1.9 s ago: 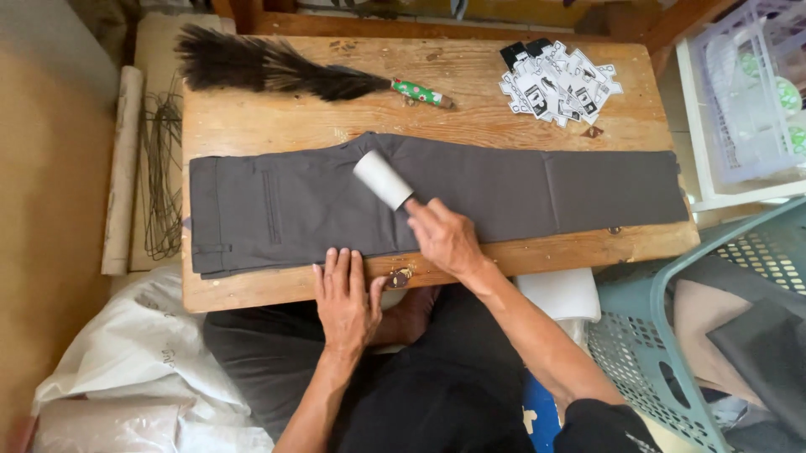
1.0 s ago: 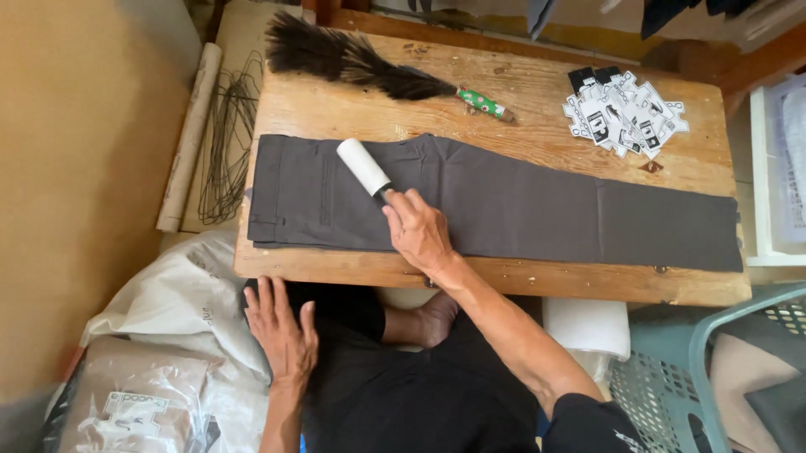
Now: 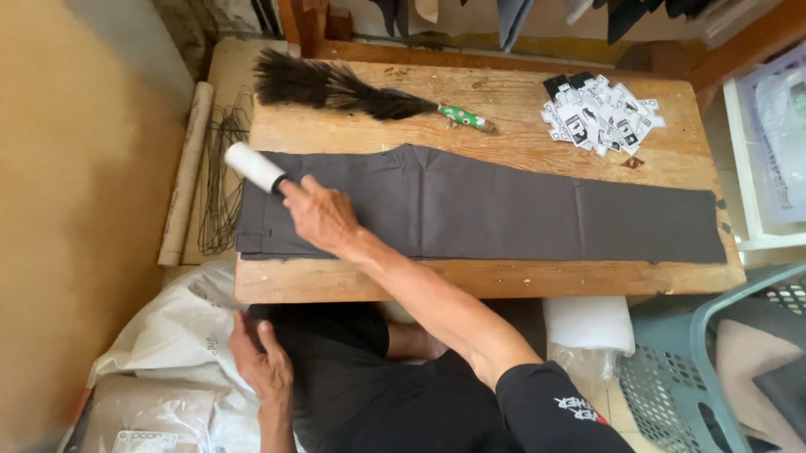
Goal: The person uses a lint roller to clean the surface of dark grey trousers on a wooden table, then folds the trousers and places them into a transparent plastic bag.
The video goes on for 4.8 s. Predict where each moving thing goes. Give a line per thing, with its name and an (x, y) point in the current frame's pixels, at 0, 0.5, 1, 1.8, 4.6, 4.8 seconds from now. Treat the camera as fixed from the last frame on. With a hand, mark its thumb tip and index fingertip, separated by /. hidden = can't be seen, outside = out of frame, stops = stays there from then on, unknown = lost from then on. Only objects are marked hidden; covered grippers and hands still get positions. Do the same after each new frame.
white lint roller with grey handle: (261, 172) (323, 166) (357, 186) (491, 197) (698, 198) (682, 168)
left hand: (261, 326)/(236, 314) (244, 242)/(233, 243) (247, 248)/(239, 253) (247, 251)/(241, 256) unknown
right hand: (286, 200)/(284, 187) (340, 204)/(337, 190) (372, 228)/(371, 223) (488, 234)/(491, 227) (688, 231)/(692, 225) (667, 206)/(680, 200)

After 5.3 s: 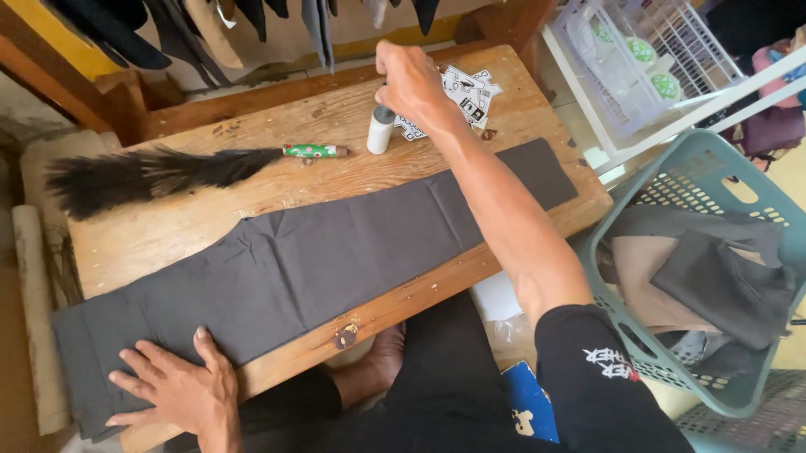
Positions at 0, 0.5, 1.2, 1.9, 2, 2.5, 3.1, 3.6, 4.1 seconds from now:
dark grey trousers: (321, 258) (321, 258) (310, 267) (297, 280) (291, 281) (303, 275) (286, 286) (282, 283) (333, 262)
left hand: (196, 328)/(137, 345) (199, 327)/(138, 344) (201, 331)/(135, 346) (201, 333)/(148, 341) (203, 335)/(152, 343) (246, 322)/(199, 320) (363, 265)/(357, 265) (262, 307)/(257, 311) (281, 296)/(276, 300)
right hand: (386, 95)/(385, 79) (349, 93)/(371, 17) (535, 192)/(568, 195) (481, 222)/(516, 201) (450, 253)/(454, 223) (457, 247)/(443, 227) (448, 258)/(431, 240) (451, 250)/(446, 226) (475, 242)/(467, 212)

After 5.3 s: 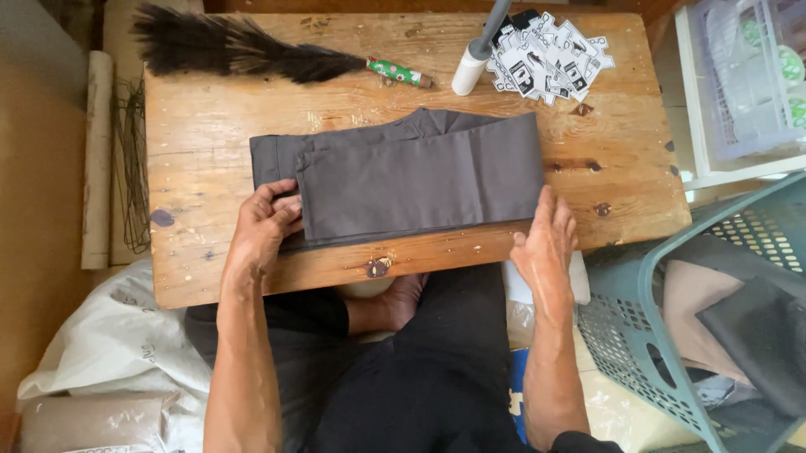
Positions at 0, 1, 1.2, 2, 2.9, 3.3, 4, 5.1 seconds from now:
left hand: (297, 208)/(292, 188) (306, 218)/(297, 186) (308, 216)/(295, 188) (312, 196)/(306, 191) (310, 204)/(293, 191) (311, 203)/(294, 191) (321, 149)/(306, 146) (301, 201)/(284, 188)
right hand: (515, 231)/(542, 186) (328, 216)/(332, 216) (325, 225)/(330, 224) (335, 228)/(329, 226) (538, 204)/(549, 183) (538, 198)/(549, 180) (471, 224)/(568, 178) (544, 211)/(542, 172)

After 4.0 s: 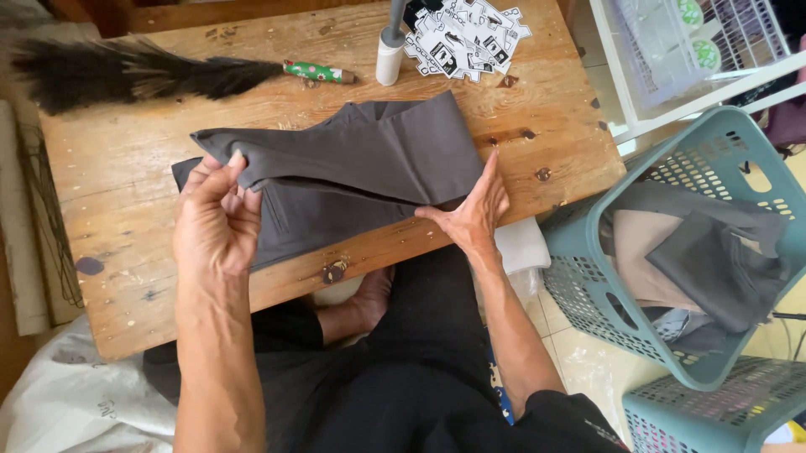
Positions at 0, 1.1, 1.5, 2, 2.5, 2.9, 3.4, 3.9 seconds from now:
left hand: (237, 161)/(221, 161) (238, 217)/(216, 207) (232, 220)/(212, 202) (269, 225)/(255, 203) (272, 229)/(259, 201) (270, 231)/(259, 203) (270, 229)/(257, 201) (270, 236)/(256, 206)
right hand: (417, 210)/(500, 150) (486, 185)/(475, 148) (488, 194)/(461, 159) (441, 209)/(461, 157) (425, 100)/(426, 107) (430, 106)/(443, 106) (408, 149)/(430, 110) (427, 133)/(438, 120)

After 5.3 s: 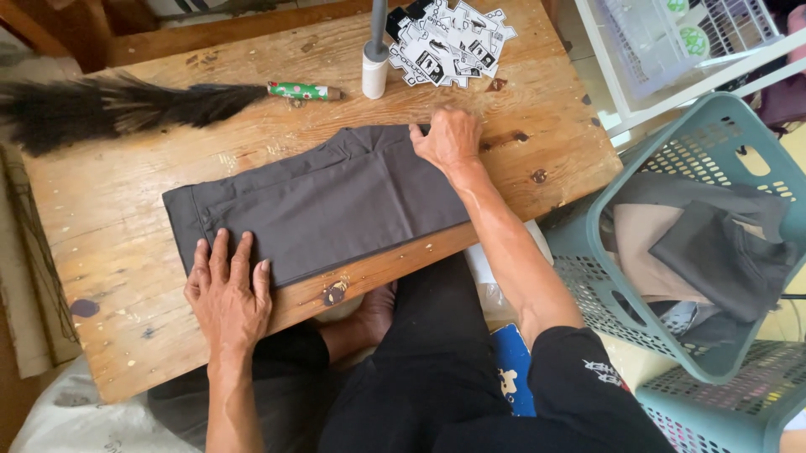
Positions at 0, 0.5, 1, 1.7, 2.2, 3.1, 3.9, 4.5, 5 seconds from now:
left hand: (265, 265)/(249, 239) (266, 265)/(249, 238) (266, 266)/(248, 237) (270, 243)/(232, 211) (271, 244)/(220, 214) (288, 225)/(242, 194) (270, 237)/(222, 201) stops
right hand: (416, 128)/(435, 130) (422, 125)/(434, 128) (400, 164)/(426, 125) (291, 245)/(289, 195) (419, 164)/(440, 129) (410, 190)/(425, 153) (333, 213)/(340, 166) (279, 235)/(280, 179) (420, 146)/(432, 114)

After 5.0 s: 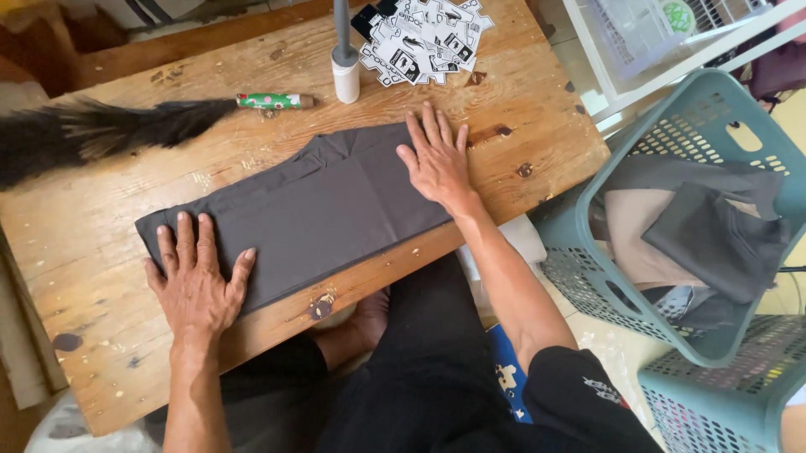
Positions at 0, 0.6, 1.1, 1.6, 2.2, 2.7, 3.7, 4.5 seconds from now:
white lint roller with grey handle: (345, 67) (345, 67) (345, 67) (357, 71) (361, 116) (207, 196) (281, 195) (323, 158)
left hand: (248, 251)/(203, 215) (250, 259)/(202, 224) (211, 273)/(148, 253) (198, 283)/(128, 278) (202, 279)/(139, 276) (200, 280)/(129, 283) stops
right hand: (398, 145)/(409, 111) (391, 197)/(398, 157) (408, 178)/(425, 142) (376, 32)/(381, 36) (393, 169)/(398, 149) (250, 226)/(242, 211) (313, 235)/(306, 216) (359, 161)/(360, 157)

